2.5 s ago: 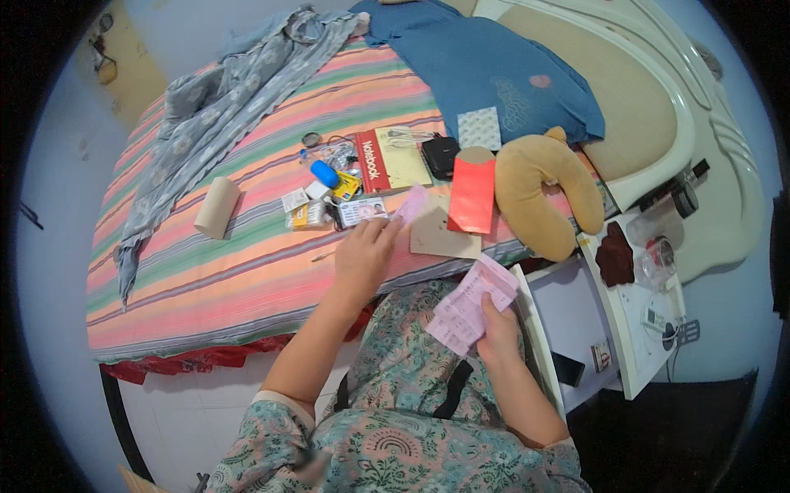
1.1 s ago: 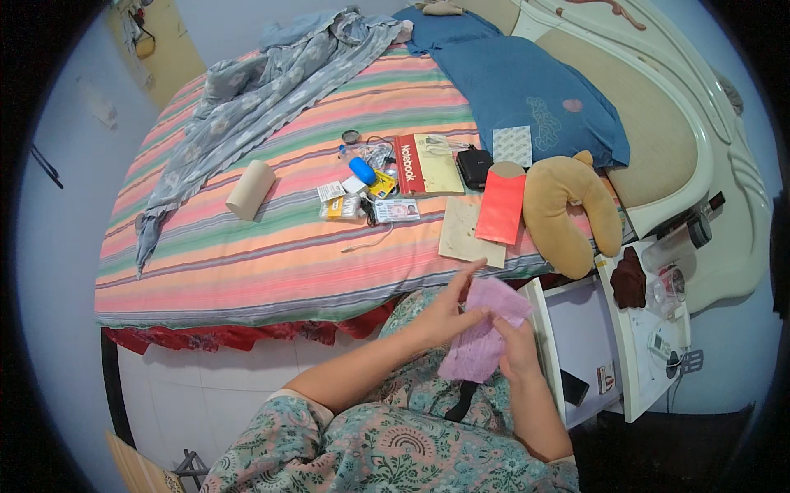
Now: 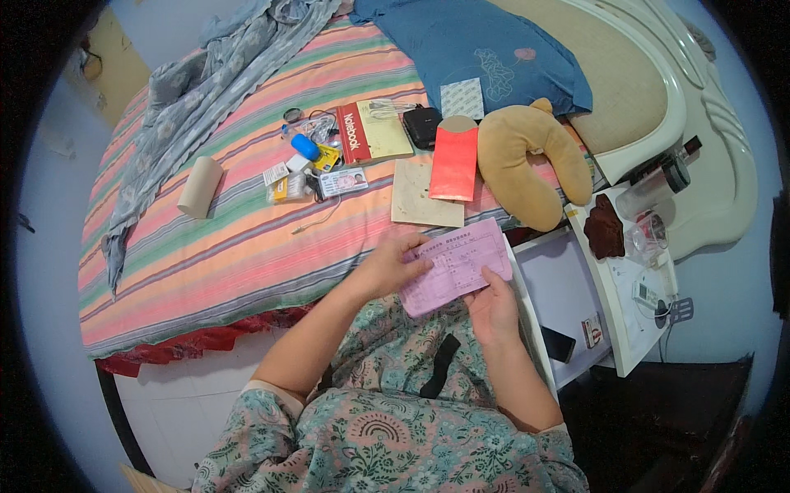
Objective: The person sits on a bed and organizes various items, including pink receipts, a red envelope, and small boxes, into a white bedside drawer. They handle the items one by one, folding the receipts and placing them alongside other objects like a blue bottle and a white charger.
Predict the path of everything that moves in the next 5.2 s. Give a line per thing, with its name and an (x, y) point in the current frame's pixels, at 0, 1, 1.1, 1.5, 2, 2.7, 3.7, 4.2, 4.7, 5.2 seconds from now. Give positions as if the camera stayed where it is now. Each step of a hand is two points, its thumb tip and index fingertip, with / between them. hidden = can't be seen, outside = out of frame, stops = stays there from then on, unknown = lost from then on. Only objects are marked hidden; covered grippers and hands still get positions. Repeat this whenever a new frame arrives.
stack of pink receipts: (456, 267) (455, 259) (455, 259) (448, 256) (438, 257) (443, 262) (420, 264) (426, 261) (417, 258) (419, 257)
left hand: (430, 268)/(434, 248) (413, 249)/(411, 226) (411, 247)/(411, 227) (408, 240)/(411, 227) (410, 244)/(412, 226) (393, 240)/(406, 232) (398, 236)/(418, 231) (390, 230)/(416, 230) (383, 228)/(418, 226) (394, 235)/(411, 230)
right hand: (489, 267)/(481, 252) (498, 264)/(487, 256) (509, 263)/(491, 254) (500, 269)/(486, 256) (465, 278)/(468, 262) (499, 271)/(481, 268) (499, 275)/(466, 267) (474, 283)/(478, 261) (478, 282)/(486, 259) (479, 284)/(485, 260)

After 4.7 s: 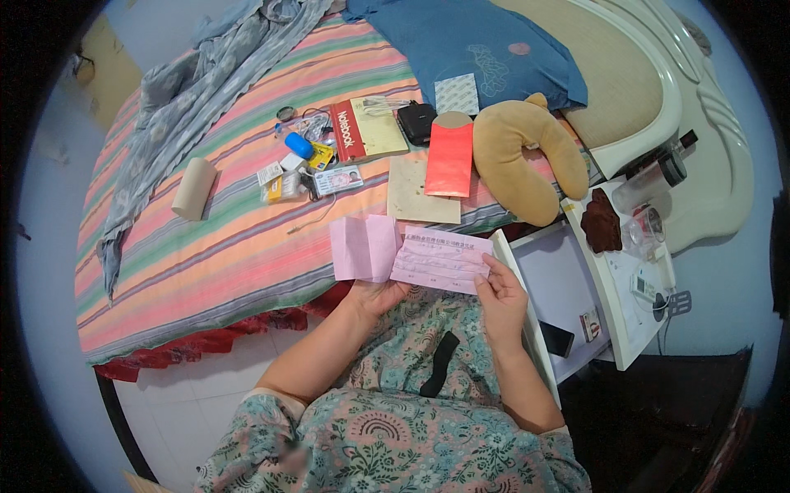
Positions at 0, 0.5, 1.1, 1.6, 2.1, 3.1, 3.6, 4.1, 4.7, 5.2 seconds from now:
stack of pink receipts: (413, 255) (416, 254) (418, 253) (432, 269) (442, 310) (462, 275) (476, 270) (482, 270) (478, 268) (468, 268)
left hand: (379, 226)/(414, 223) (390, 232)/(407, 227) (396, 231)/(409, 226) (403, 260)/(412, 241) (427, 289)/(444, 277) (442, 258)/(441, 235) (439, 272)/(442, 250) (438, 285)/(447, 250) (445, 271)/(451, 236) (438, 252)/(442, 213)
right hand: (476, 278)/(484, 255) (477, 280)/(482, 256) (479, 282)/(484, 258) (476, 280)/(458, 273) (477, 268)/(482, 234) (475, 259)/(476, 245) (498, 257)/(492, 244) (507, 257)/(496, 245) (513, 259)/(494, 244) (491, 269)/(474, 259)

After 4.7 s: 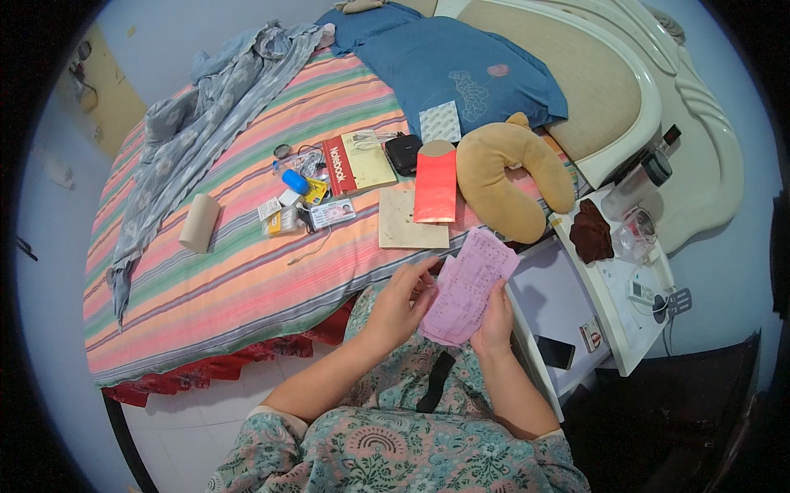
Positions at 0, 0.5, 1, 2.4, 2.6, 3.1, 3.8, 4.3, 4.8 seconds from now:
stack of pink receipts: (468, 288) (456, 289) (462, 288) (460, 311) (480, 310) (499, 322) hidden hidden hidden
red envelope: (436, 184) (436, 184) (436, 184) (436, 184) (436, 184) (436, 184) (436, 184) (435, 184) (482, 172)
left hand: (432, 293)/(436, 260) (425, 276)/(425, 239) (435, 312)/(436, 260) (446, 297)/(462, 288) (472, 307)/(479, 297) (489, 311)/(491, 312) (379, 238)/(365, 226) (388, 230)/(381, 220) (390, 224)/(382, 201)
right hand: (500, 278)/(482, 265) (480, 289)/(464, 281) (479, 281)/(469, 271) (484, 306)/(478, 292) (494, 312)/(496, 299) (514, 324)/(512, 315) (508, 314)/(507, 306) (449, 219)/(449, 206) (492, 206)/(481, 198)

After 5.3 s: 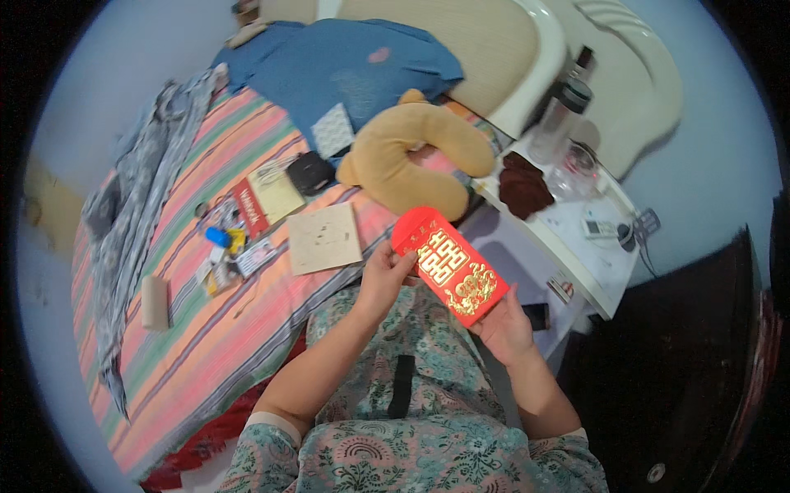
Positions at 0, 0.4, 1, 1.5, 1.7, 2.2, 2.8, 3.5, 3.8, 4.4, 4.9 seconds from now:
red envelope: (449, 265) (494, 285) (500, 253) stops
photo ID card: (255, 256) (255, 256) (255, 256) (255, 256) (255, 256) (254, 259) (334, 301) (323, 329) (314, 336) (401, 325) (439, 333)
small white printed packet: (204, 270) (204, 270) (204, 270) (204, 270) (204, 270) (204, 270) hidden hidden (250, 291) (336, 301) (424, 312)
cotton swab box with yellow label: (219, 279) (219, 279) (219, 279) (219, 279) (219, 279) (219, 279) (214, 292) (208, 309) (286, 311) (364, 320) (413, 296)
left hand: (413, 252)/(411, 245) (466, 266)/(466, 262) (432, 263)/(433, 251) (265, 251)/(255, 240) (228, 279)/(217, 265) (259, 276)/(255, 260) (236, 289)/(211, 263) (228, 318)/(201, 300) (299, 329)/(270, 295) (336, 335)/(345, 313) (400, 342)/(427, 325)
right hand: (506, 281)/(473, 278) (522, 310)/(514, 302) (509, 266)/(518, 256) (424, 286)/(416, 271) (405, 295)/(395, 284) (345, 312)/(337, 308) (333, 292)/(327, 281) (321, 316)/(311, 311) (307, 326)/(303, 310) (389, 307)/(379, 296) (440, 303)/(414, 293)

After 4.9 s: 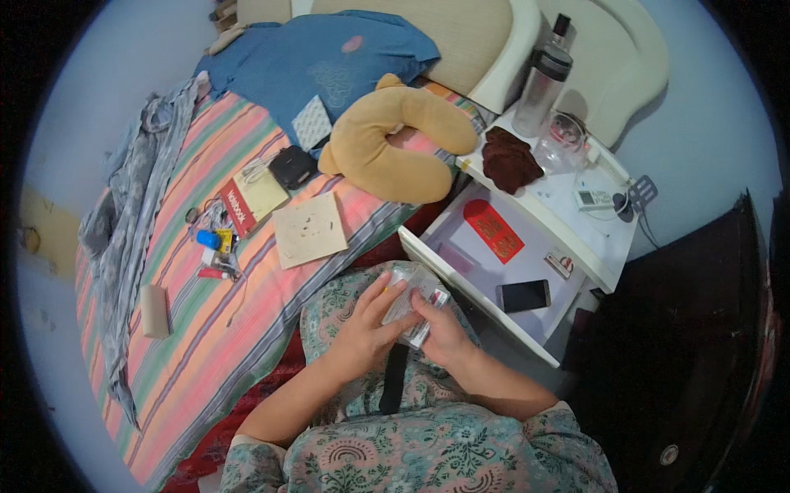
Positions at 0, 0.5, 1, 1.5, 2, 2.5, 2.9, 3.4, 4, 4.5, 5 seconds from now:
small white printed packet: (410, 296) (512, 279) (527, 247) (518, 236) (525, 237) stops
cotton swab box with yellow label: (399, 280) (439, 256) (427, 257) (435, 257) (469, 253) (474, 297) hidden hidden hidden hidden hidden
red and white tube: (215, 274) (215, 274) (215, 274) (215, 274) (215, 274) (215, 274) (215, 274) (222, 279) (245, 312) (257, 307) (280, 303)
left hand: (390, 329)/(415, 309) (437, 266)/(432, 245) (424, 264)/(421, 248) (429, 263)/(427, 248) (459, 265)/(453, 243) (415, 285)/(412, 264) (320, 275)/(316, 259) (221, 287)/(217, 277) (247, 308)/(272, 308) (268, 308)/(275, 294) (275, 316)/(281, 308)
right hand: (427, 286)/(401, 278) (515, 273)/(501, 260) (522, 249)/(527, 242) (507, 257)/(519, 223) (484, 254)/(475, 254) (488, 286)/(487, 280) (489, 271)/(487, 261) (339, 288)/(334, 281) (248, 280)/(242, 292) (274, 286)/(272, 285) (305, 272)/(308, 283)

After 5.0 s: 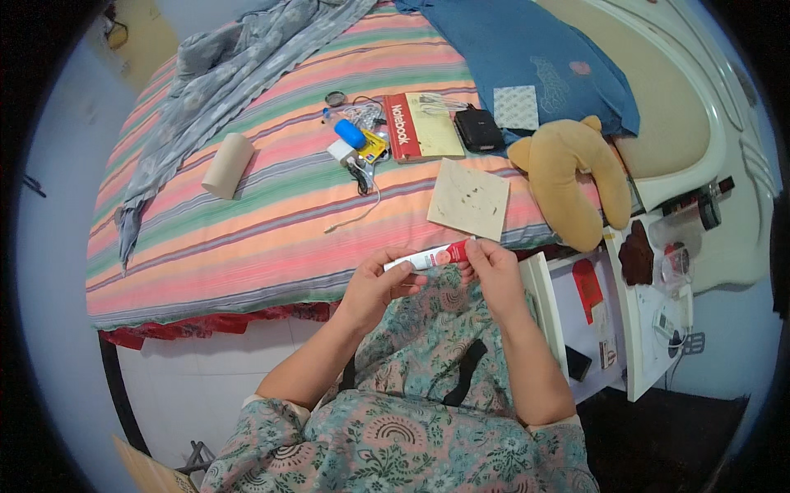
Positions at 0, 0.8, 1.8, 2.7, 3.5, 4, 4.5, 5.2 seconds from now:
red and white tube: (431, 258) (457, 273) (471, 243) (599, 336) hidden hidden hidden hidden
white charger with cable: (341, 150) (341, 150) (320, 161) (584, 316) (569, 298) hidden hidden hidden
blue bottle: (351, 134) (351, 134) (351, 134) (351, 134) (351, 134) (351, 134) (352, 131) (425, 174)
yellow and white plastic card: (370, 147) (370, 147) (370, 147) (370, 147) (370, 147) (370, 147) (375, 140) (336, 106)
left hand: (407, 263)/(413, 257) (438, 295)/(438, 285) (334, 171)/(309, 152) (545, 338)/(562, 293) (441, 179)/(441, 165) (325, 181)/(325, 168) (370, 140)/(337, 128) (410, 184)/(409, 151)
right hand: (469, 242)/(457, 252) (465, 240)/(457, 247) (468, 234)/(461, 230) (585, 315)/(579, 301) (580, 283)/(578, 281) (514, 131)/(519, 133) (509, 142)/(518, 138) (424, 162)/(423, 161)

